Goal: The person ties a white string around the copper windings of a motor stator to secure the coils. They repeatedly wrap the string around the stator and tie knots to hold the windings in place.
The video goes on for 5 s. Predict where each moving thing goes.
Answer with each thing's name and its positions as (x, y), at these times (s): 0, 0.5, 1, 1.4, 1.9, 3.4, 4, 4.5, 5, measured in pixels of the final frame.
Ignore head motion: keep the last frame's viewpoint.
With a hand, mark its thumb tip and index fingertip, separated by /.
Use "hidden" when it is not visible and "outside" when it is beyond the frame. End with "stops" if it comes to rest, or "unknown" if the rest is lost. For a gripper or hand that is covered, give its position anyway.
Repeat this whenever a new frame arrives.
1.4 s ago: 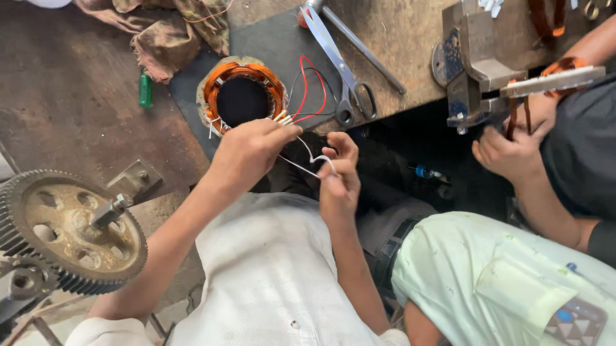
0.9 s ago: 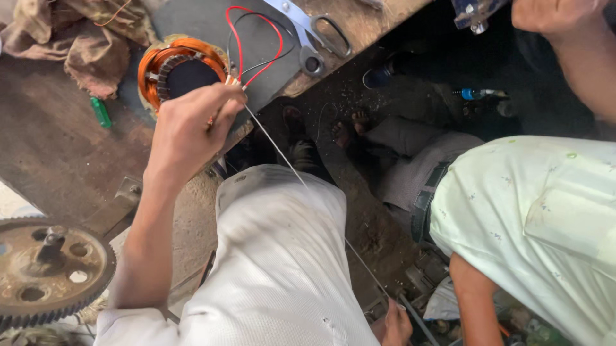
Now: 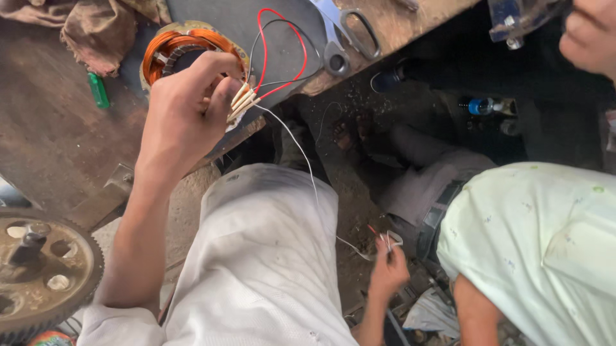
white string: (313, 183) (292, 147) (271, 147) (265, 130) (243, 123) (250, 126) (197, 131) (229, 153) (234, 150)
left hand: (230, 83)/(231, 70) (219, 69)/(216, 56) (216, 96)/(210, 81) (221, 100)/(227, 96) (274, 177)/(274, 158) (227, 125)/(206, 94) (224, 140)/(203, 121) (228, 128)/(217, 121) (226, 136)/(214, 118)
right hand: (393, 231)/(397, 224) (291, 155)/(297, 149) (277, 162)/(284, 155) (275, 150)/(276, 144) (242, 81)/(224, 61) (258, 95)/(260, 111) (227, 165)/(249, 173) (280, 211)/(288, 221) (269, 217)/(274, 216)

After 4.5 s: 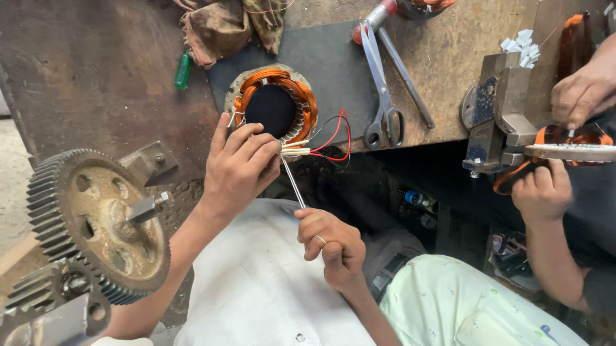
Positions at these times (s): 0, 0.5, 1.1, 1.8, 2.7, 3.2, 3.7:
white string: (294, 185) (298, 183) (290, 176) (326, 206) (306, 166) (316, 189) (318, 153)
left hand: (276, 155)/(276, 148) (273, 161)/(275, 146) (273, 160)/(272, 145) (264, 166)/(275, 152) (266, 163)/(275, 150) (276, 156)/(282, 143) (271, 166)/(277, 151)
right hand: (338, 251)/(314, 256) (321, 251)/(303, 247) (298, 263)/(296, 245) (399, 262)/(368, 265) (315, 171)/(320, 167) (502, 168)/(503, 159) (348, 166)/(335, 187)

